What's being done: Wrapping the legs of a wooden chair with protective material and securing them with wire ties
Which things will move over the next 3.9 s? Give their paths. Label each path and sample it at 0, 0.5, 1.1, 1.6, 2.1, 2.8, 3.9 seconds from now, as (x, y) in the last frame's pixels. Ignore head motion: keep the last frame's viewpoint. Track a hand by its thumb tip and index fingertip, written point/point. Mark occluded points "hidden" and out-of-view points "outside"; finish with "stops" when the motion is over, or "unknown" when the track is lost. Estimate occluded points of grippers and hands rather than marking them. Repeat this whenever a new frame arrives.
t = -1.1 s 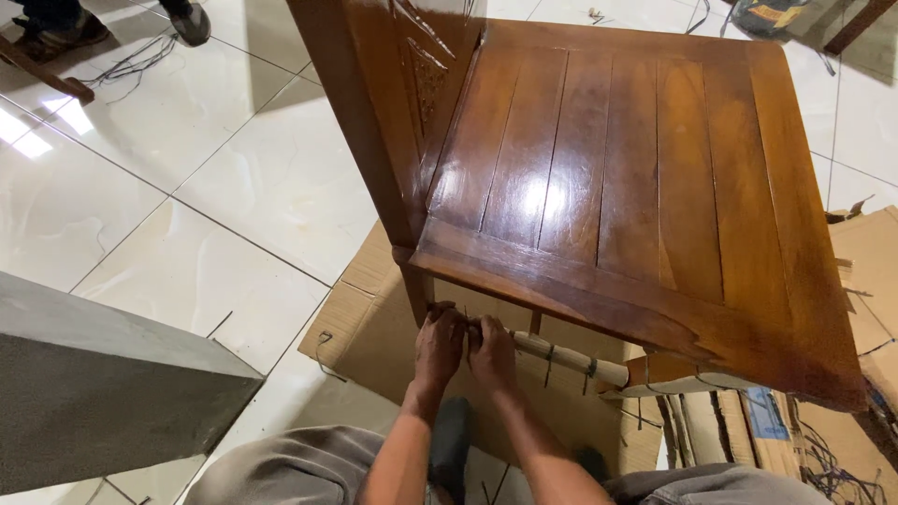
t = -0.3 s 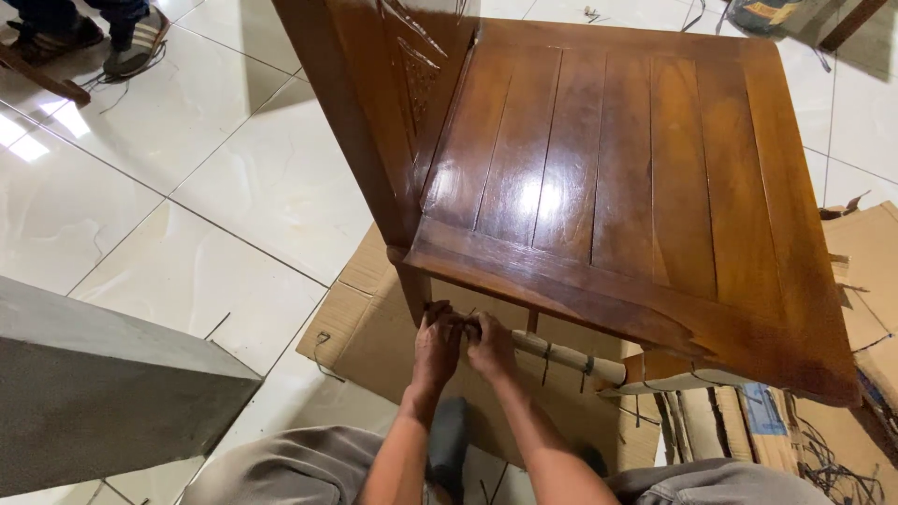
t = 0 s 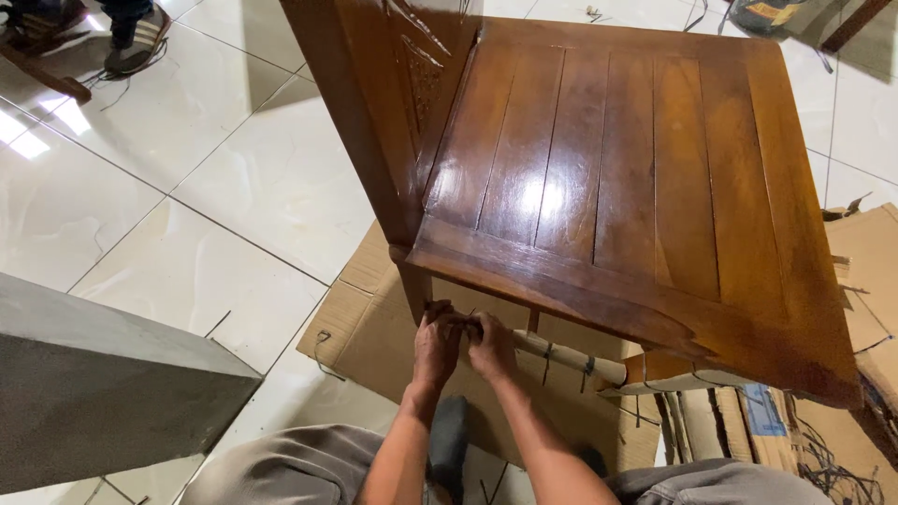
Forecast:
left hand: (462, 323)/(466, 323) (463, 323)/(462, 317) (460, 318)/(461, 316) (456, 319)/(457, 315) (455, 338)/(454, 324) (468, 401)/(468, 399) (447, 281)/(405, 263)
right hand: (470, 329)/(469, 325) (472, 333)/(471, 328) (473, 343)/(473, 336) (476, 360)/(474, 352) (480, 421)/(484, 423) (503, 433)/(499, 425) (697, 384)/(741, 391)

